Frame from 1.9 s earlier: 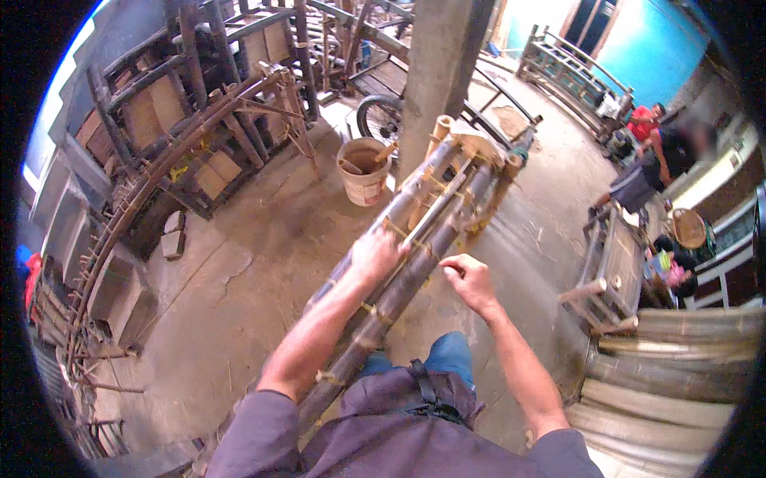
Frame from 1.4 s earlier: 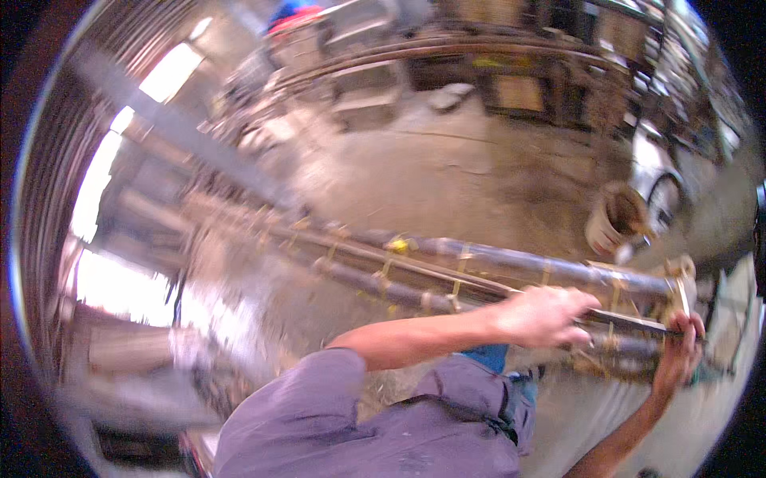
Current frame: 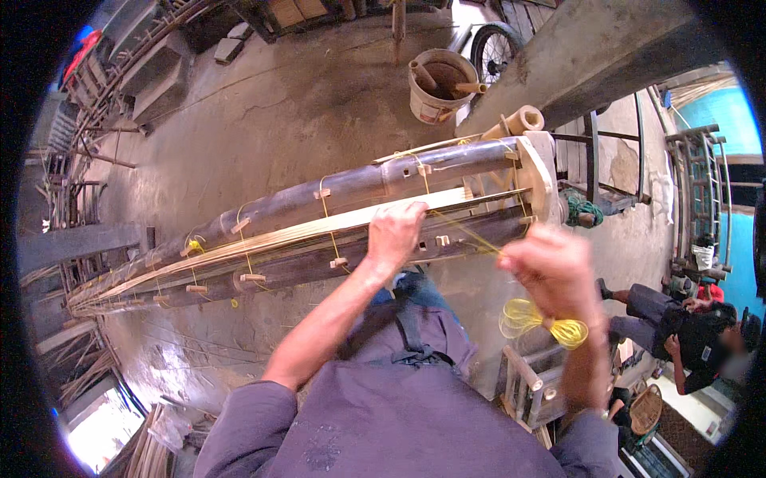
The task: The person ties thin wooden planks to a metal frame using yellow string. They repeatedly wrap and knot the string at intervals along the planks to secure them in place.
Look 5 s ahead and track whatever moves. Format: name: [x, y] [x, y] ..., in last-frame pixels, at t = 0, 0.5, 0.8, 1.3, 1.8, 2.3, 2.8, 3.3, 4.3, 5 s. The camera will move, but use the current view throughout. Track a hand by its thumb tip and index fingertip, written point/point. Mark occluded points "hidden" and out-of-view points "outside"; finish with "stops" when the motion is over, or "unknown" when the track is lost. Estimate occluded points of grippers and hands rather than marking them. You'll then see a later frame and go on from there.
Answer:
thin bamboo strip: [347, 227] [341, 224] [333, 224] [333, 224] [399, 212] [410, 207] [418, 211] [418, 211] [418, 211] [227, 251]
yellow string with coiled ends: [539, 323] [415, 56] [405, 87] [435, 204] stops
yellow string with coiled ends: [518, 191] [518, 191] [518, 191] [518, 191] [452, 173] [476, 299] [416, 92] [550, 189] stops
yellow string with coiled ends: [329, 227] [329, 227] [329, 227] [329, 227] [329, 227] [329, 227] [335, 247] [342, 267] [336, 214] [239, 246]
yellow string with coiled ends: [247, 253] [247, 253] [247, 253] [247, 253] [247, 253] [247, 253] [247, 253] [247, 253] hidden [200, 246]
left hand: [421, 218]/[421, 211] [435, 214]/[428, 210] [443, 137]/[442, 155] [433, 119]/[415, 121] [514, 197]/[506, 193] [527, 183]/[518, 187] [462, 79]/[465, 97] [334, 199]/[334, 192] [340, 138]/[338, 156] [267, 250]/[264, 243]
right hand: [471, 273]/[477, 274] [428, 164]/[432, 173] [404, 288]/[415, 289] [503, 289]/[507, 275] [494, 105]/[497, 103] [488, 281]/[494, 280] [493, 299]/[491, 282] [347, 298]/[348, 291] [341, 315]/[344, 308] [188, 247]/[184, 244]

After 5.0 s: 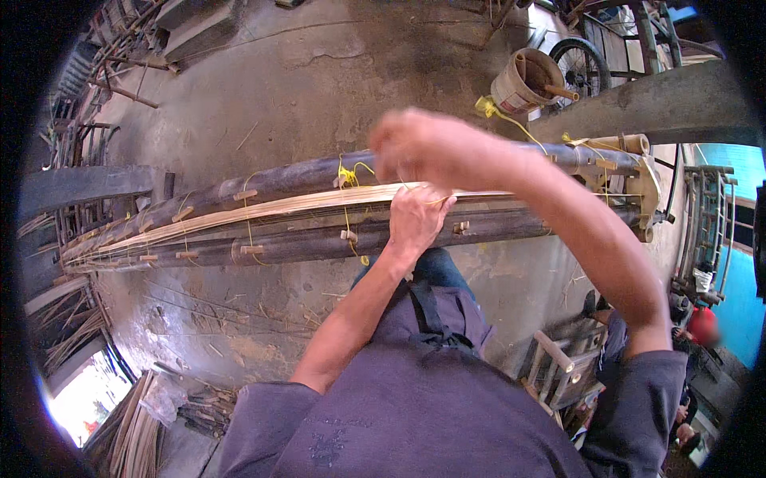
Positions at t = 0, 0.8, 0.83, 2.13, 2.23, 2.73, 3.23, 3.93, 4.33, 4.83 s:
thin bamboo strip: [365, 200] [392, 204] [392, 204] [271, 210] [272, 210] [292, 212] [234, 216] [340, 188] [340, 188] [271, 200]
yellow string with coiled ends: [401, 182] [434, 194] [438, 191] [360, 214] [353, 216] hidden hidden hidden hidden hidden
yellow string with coiled ends: [346, 179] [346, 179] [346, 177] [336, 81] [315, 296] [312, 127] [358, 186] stops
yellow string with coiled ends: [248, 221] [248, 221] [248, 221] [248, 221] [248, 221] [248, 221] [207, 233] [251, 204] [257, 208] [256, 219]
yellow string with coiled ends: hidden hidden hidden hidden hidden hidden [156, 247] hidden hidden [201, 243]
left hand: [453, 204]/[446, 195] [447, 120]/[441, 134] [442, 118]/[435, 130] [349, 204]/[342, 202] [341, 207]/[334, 206] [285, 36]/[295, 42] [252, 222]/[256, 210] [241, 179]/[246, 187] [248, 125]/[250, 133] [202, 231]/[207, 218]
right hand: [404, 179]/[393, 173] [418, 281]/[416, 277] [416, 277]/[416, 270] [328, 187]/[339, 186] [324, 274]/[337, 276] [340, 305]/[335, 291] [207, 261]/[209, 253] [249, 280]/[258, 280] [263, 293]/[259, 278] [218, 277]/[225, 267]

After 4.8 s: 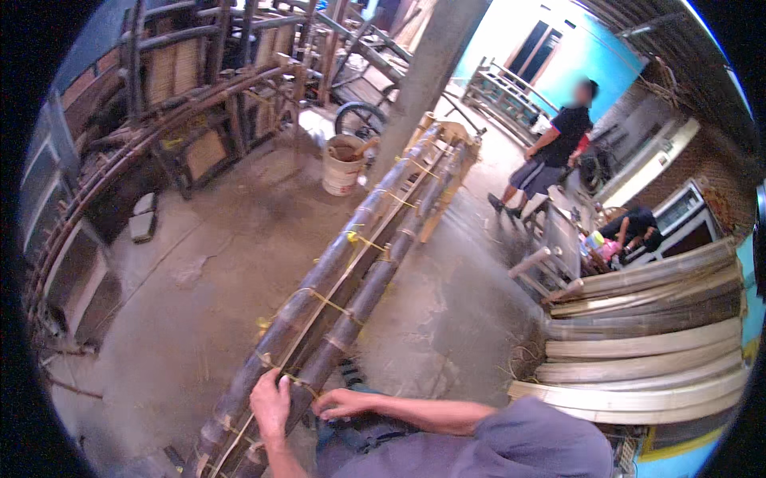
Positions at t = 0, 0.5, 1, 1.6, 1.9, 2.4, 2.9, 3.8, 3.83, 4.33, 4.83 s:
thin bamboo strip: [302, 335] [315, 311] [312, 317] [329, 296] [329, 296] [329, 296] [329, 296] [246, 433] [246, 431] [266, 429] [266, 429]
yellow string with coiled ends: [297, 382] [205, 386] [218, 355] [203, 322] [255, 357] [221, 302] [265, 356] hidden hidden hidden hidden
yellow string with coiled ends: hidden hidden hidden hidden hidden hidden hidden [191, 442] [192, 444] [177, 412] [237, 437]
left hand: [286, 380]/[278, 371] [279, 372]/[276, 374] [279, 375]/[275, 378] [215, 331]/[218, 347] [225, 309]/[225, 320] [210, 311]/[212, 324] [238, 318]/[238, 326] [252, 431]/[247, 426] [250, 429]/[247, 425] [207, 403]/[218, 411] [184, 439]/[201, 443]
right hand: [329, 410]/[324, 403] [208, 365]/[215, 355] [224, 336]/[229, 342] [290, 451]/[291, 450] [309, 426]/[314, 421] [330, 430]/[337, 427] [326, 427]/[333, 423] [185, 421]/[182, 414] [196, 402]/[198, 395] outside/[298, 476] outside

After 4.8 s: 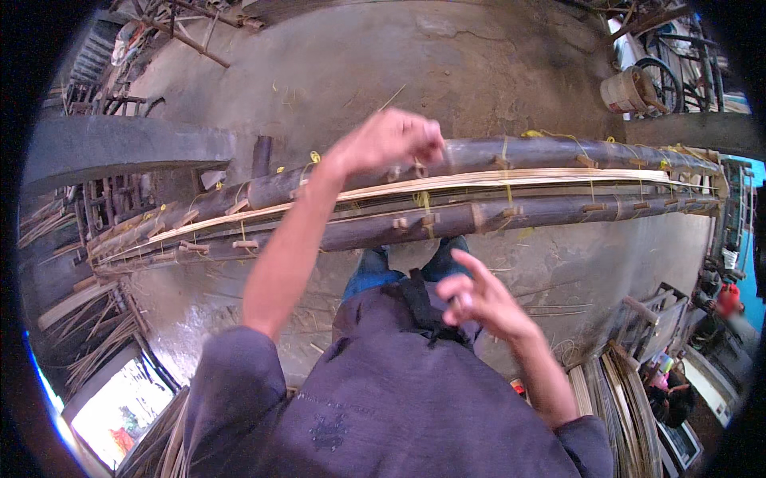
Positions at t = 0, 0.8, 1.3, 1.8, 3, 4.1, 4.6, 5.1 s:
thin bamboo strip: [407, 188] [361, 195] [370, 195] [370, 195] [370, 195] [276, 212] [222, 225] [182, 233]
yellow string with coiled ends: [425, 201] [341, 112] [408, 162] [379, 143] [379, 143] hidden hidden hidden
yellow string with coiled ends: hidden [277, 232] [277, 232] [277, 232] [305, 207] [304, 215] [304, 215] hidden
yellow string with coiled ends: hidden hidden hidden hidden hidden [248, 294] [248, 154] hidden
yellow string with coiled ends: hidden hidden hidden hidden hidden [190, 241] [190, 241] [159, 224]
left hand: [435, 130]/[433, 150] [411, 189]/[405, 191] [398, 98]/[394, 117] [342, 156]/[351, 149] [321, 128]/[323, 145] [245, 223]/[248, 221] [221, 146]/[227, 145] [170, 238]/[183, 231]
right hand: [458, 279]/[452, 269] [404, 213]/[412, 223] [415, 283]/[406, 272] [343, 298]/[351, 277] [305, 291]/[311, 284] [249, 279]/[256, 277] [233, 306]/[232, 285] [143, 216]/[147, 213]

